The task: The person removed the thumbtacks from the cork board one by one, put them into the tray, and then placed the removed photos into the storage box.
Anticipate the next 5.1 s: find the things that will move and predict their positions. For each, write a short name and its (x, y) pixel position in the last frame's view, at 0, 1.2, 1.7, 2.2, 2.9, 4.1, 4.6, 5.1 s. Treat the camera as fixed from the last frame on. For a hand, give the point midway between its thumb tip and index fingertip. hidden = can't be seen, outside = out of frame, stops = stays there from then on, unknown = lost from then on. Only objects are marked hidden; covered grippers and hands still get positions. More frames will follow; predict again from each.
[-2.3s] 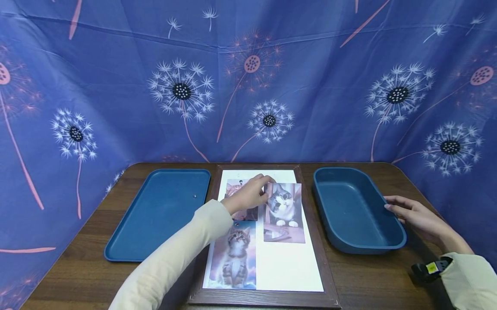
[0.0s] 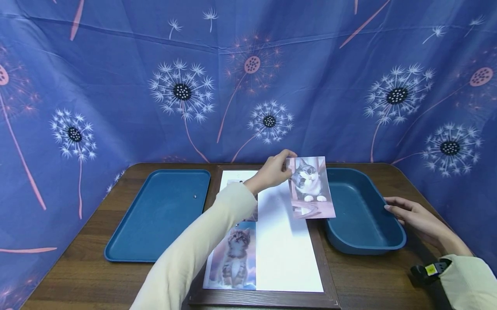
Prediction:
grey and white cat photo: (311, 187) (341, 194) (344, 202) (347, 212) (349, 215) (350, 220) stops
left hand: (298, 163) (329, 170) (336, 178) (341, 188) (341, 191) (344, 196) (340, 196) (325, 194)

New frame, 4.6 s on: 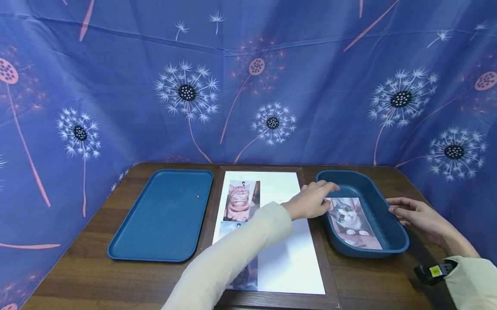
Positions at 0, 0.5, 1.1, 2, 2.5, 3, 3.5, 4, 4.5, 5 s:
left hand: (343, 198) (328, 196) (308, 193) (277, 190) (261, 189) (251, 189) (244, 187) (244, 184) (248, 184) (249, 185)
right hand: (395, 206) (398, 204) (396, 197) (361, 193) (340, 199) (317, 202) (296, 205) (279, 203) (268, 202) (263, 205)

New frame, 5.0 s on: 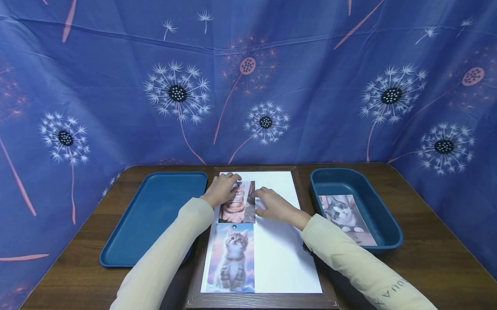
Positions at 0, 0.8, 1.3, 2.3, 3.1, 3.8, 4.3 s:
right hand: (258, 206) (252, 213) stops

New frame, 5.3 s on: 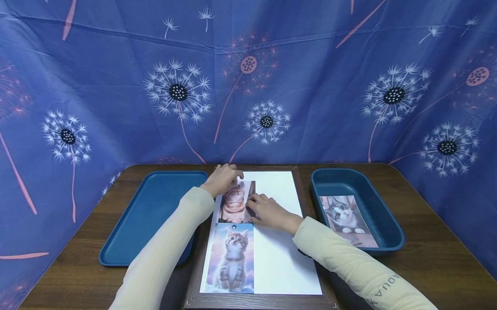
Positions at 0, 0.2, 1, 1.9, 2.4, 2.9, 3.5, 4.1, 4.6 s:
left hand: (244, 181) (241, 181) (224, 179) (206, 185) (206, 188) (204, 188) (203, 189) (207, 183) (215, 183)

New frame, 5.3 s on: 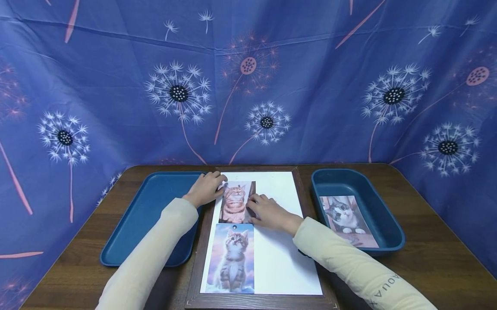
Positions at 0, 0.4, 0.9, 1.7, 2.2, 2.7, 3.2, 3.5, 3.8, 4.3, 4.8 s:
right hand: (252, 215) (251, 214) (251, 215) (251, 215) (251, 215) (253, 213) (259, 205) (267, 202) (278, 199) (298, 199) (318, 199)

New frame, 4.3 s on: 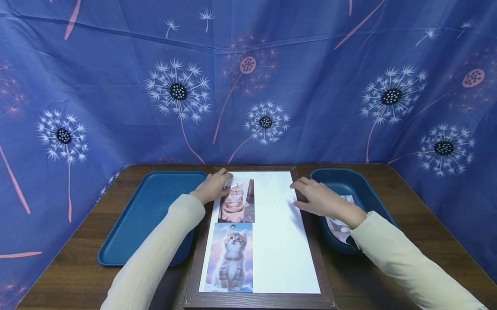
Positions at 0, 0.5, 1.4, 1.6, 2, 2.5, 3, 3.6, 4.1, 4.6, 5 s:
orange cat photo: (237, 201) (236, 200) (237, 200) (237, 200) (237, 199) (237, 198) (237, 198) (237, 195) (239, 191) (243, 187) (249, 187)
left hand: (236, 184) (236, 184) (235, 183) (235, 182) (235, 182) (234, 180) (233, 177) (232, 173) (234, 168) (237, 167) (243, 166)
right hand: (297, 198) (317, 198) (357, 191) (366, 189) (382, 190) (385, 196) (383, 199) stops

